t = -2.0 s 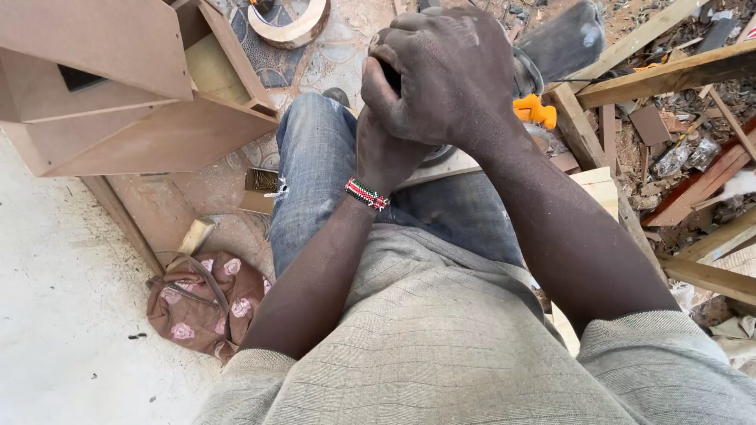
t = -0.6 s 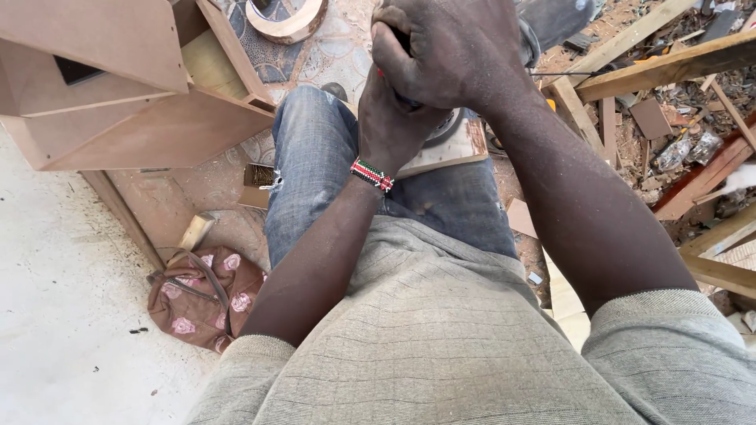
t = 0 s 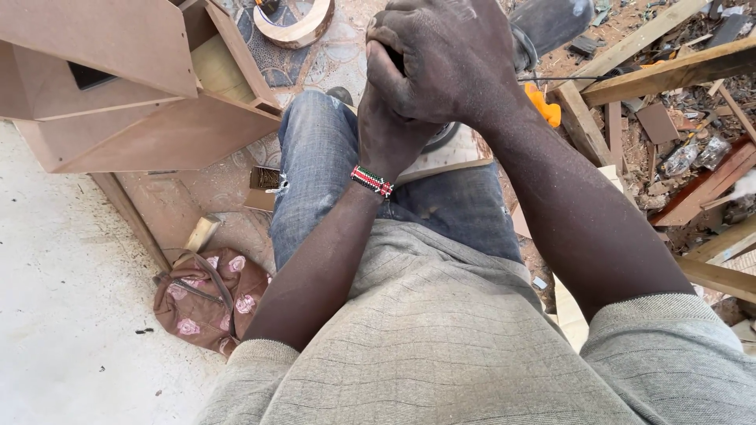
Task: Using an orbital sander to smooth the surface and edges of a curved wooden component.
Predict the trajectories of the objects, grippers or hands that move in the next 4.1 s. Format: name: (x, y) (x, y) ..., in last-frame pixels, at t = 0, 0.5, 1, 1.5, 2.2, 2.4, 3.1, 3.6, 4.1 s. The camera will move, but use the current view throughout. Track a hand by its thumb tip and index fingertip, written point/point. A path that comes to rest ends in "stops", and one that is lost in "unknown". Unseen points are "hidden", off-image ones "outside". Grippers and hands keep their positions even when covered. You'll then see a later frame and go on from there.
blue orbital sander: (435, 104) (434, 103) (420, 109) (421, 117) (419, 122) (420, 123) (419, 117) (404, 106) (424, 101)
left hand: (450, 113)/(408, 71) (450, 111)/(410, 71) (440, 120)/(395, 74) (439, 126)/(392, 81) (435, 135)/(401, 100) (438, 136)/(399, 98) (439, 125)/(397, 80) (431, 116)/(390, 72) (445, 104)/(406, 61)
right hand: (375, 50)/(376, 38) (377, 46)/(382, 38) (357, 58)/(361, 54) (355, 69)/(367, 67) (352, 80)/(361, 73) (352, 83)/(360, 69) (350, 70)/(361, 60) (334, 63)/(343, 54) (355, 45)/(362, 40)

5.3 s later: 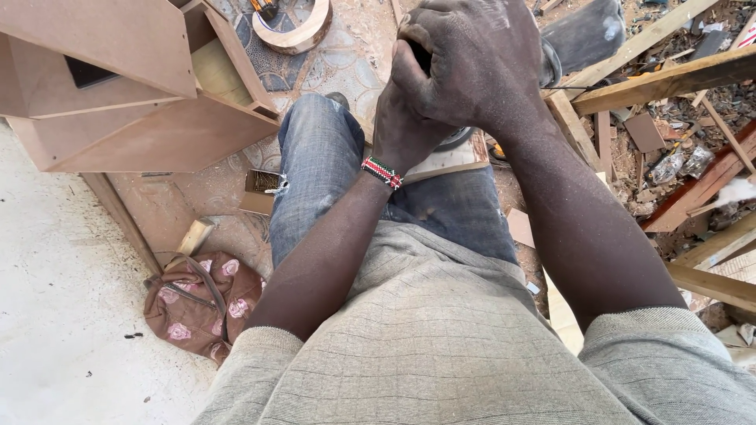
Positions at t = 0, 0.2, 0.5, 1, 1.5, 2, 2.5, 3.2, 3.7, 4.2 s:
blue orbital sander: (451, 106) (450, 101) (455, 106) (462, 107) (525, 122) (453, 138) (480, 119) (521, 128) (493, 130) (500, 149)
curved pale wooden piece: (449, 159) (449, 159) (449, 159) (449, 159) (392, 171) (371, 176) (389, 172) (405, 169) (395, 172) (395, 173)
left hand: (465, 113)/(438, 77) (467, 108)/(437, 68) (466, 120)/(437, 69) (449, 132)/(423, 64) (415, 191)/(387, 157) (415, 190)/(391, 152) (415, 190)/(385, 154) (420, 195)/(383, 158) stops
right hand: (403, 45)/(410, 39) (402, 37)/(412, 28) (409, 39)/(418, 44) (450, 83)/(468, 34) (533, 91)/(560, 44) (445, 115)/(458, 76) (489, 82)/(512, 59) (552, 89)/(555, 87) (503, 86)/(529, 66) (520, 110)/(547, 96)

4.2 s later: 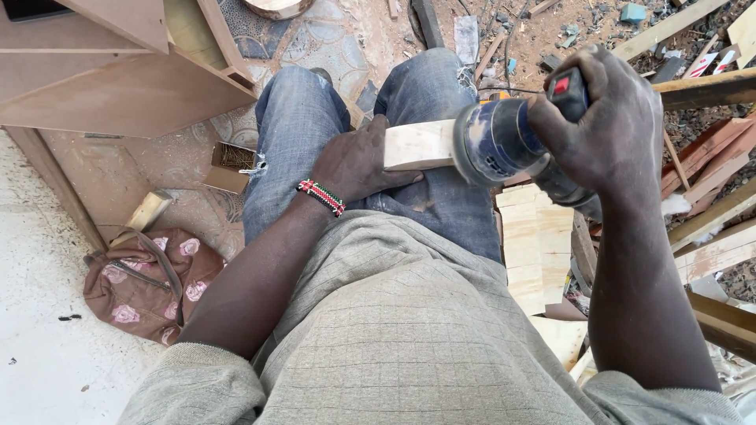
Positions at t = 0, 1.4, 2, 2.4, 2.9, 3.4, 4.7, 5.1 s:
blue orbital sander: (510, 137) (475, 117) (527, 131) (530, 130) (499, 115) (519, 117) (528, 130) (477, 125)
right hand: (537, 99)/(562, 89) (488, 77)/(511, 59) (568, 90)/(573, 101) (574, 93)/(572, 93) (524, 72)/(544, 53) (556, 70)/(562, 74) (570, 99)/(567, 96) (488, 85)/(515, 71)

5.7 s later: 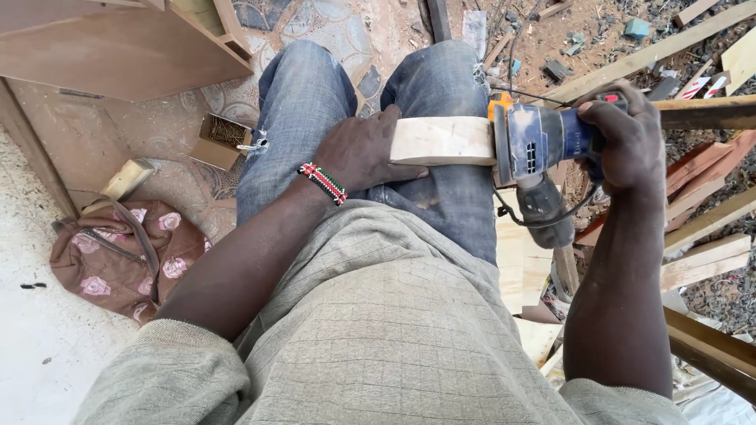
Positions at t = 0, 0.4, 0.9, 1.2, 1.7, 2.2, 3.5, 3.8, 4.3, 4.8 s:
blue orbital sander: (542, 139) (508, 118) (512, 87) (508, 89) (508, 83) (506, 82) (532, 94) (530, 97) (521, 118) (532, 105)
right hand: (590, 107)/(590, 110) (544, 78)/(563, 72) (536, 45)/(560, 30) (541, 44)/(562, 26) (538, 41)/(564, 27) (538, 45)/(561, 34) (576, 60)/(589, 55) (575, 63)/(586, 59) (563, 84)/(570, 82) (573, 75)/(586, 75)

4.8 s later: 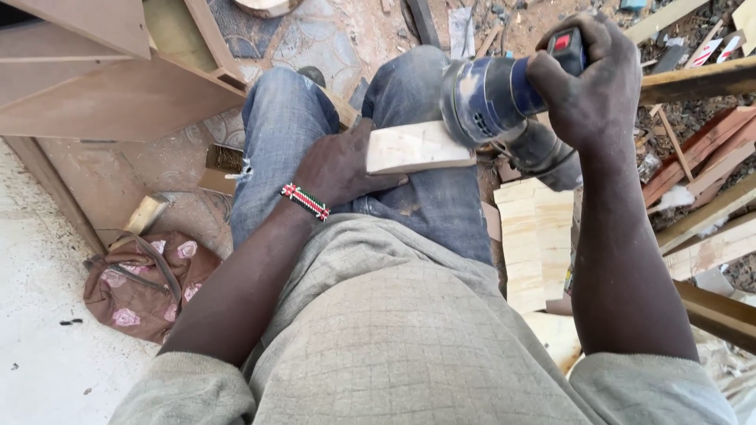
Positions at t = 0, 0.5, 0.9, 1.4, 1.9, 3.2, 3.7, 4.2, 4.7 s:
blue orbital sander: (500, 94) (497, 108) (500, 105) (501, 105) (499, 103) (496, 110) (513, 113) (599, 167) (587, 235)
curved pale wooden piece: (415, 148) (410, 148) (412, 146) (410, 147) (410, 147) (407, 146) (411, 144) (413, 149) (361, 142)
left hand: (403, 181)/(366, 140) (403, 183)/(366, 143) (403, 183)/(368, 137) (400, 183)/(366, 139) (400, 180)/(364, 141) (402, 180)/(363, 142) (401, 179)/(366, 135) (432, 175)/(398, 146) (345, 150)/(358, 90)
right hand: (534, 59)/(548, 56) (533, 70)/(539, 66) (536, 67)/(547, 71) (538, 73)/(544, 67) (534, 64)/(548, 68) (531, 76)/(544, 68) (551, 76)/(555, 83) (655, 150)/(653, 161) (640, 232)/(631, 236)

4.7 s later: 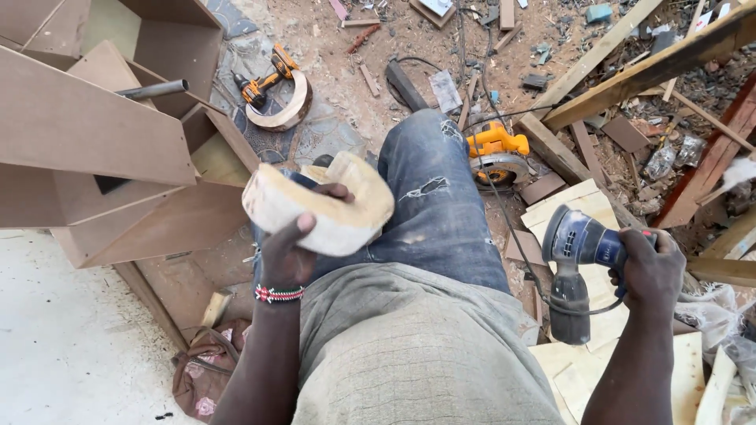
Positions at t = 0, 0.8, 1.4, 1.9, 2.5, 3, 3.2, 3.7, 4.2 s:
blue orbital sander: (582, 246) (504, 156) (418, 160) (408, 158) (406, 163) (396, 170) (396, 165) (419, 134) (411, 112)
curved pale wooden piece: (325, 215) (387, 198) (391, 208) (390, 213) (390, 214) (387, 216) (388, 213) (388, 212) (401, 202)
left hand: (309, 225)/(317, 177) (422, 216)/(402, 196) (421, 222)/(402, 196) (419, 226)/(407, 194) (418, 225)/(402, 193) (415, 226)/(400, 192) (416, 226)/(400, 191) (412, 238)/(373, 206) (414, 232)/(381, 216)
right hand: (630, 230)/(627, 236) (547, 122)/(551, 111) (422, 122)/(431, 98) (423, 121)/(433, 98) (424, 125)/(442, 112) (417, 137)/(438, 126) (415, 130)/(437, 117) (423, 88)/(444, 79) (404, 64)/(403, 26)

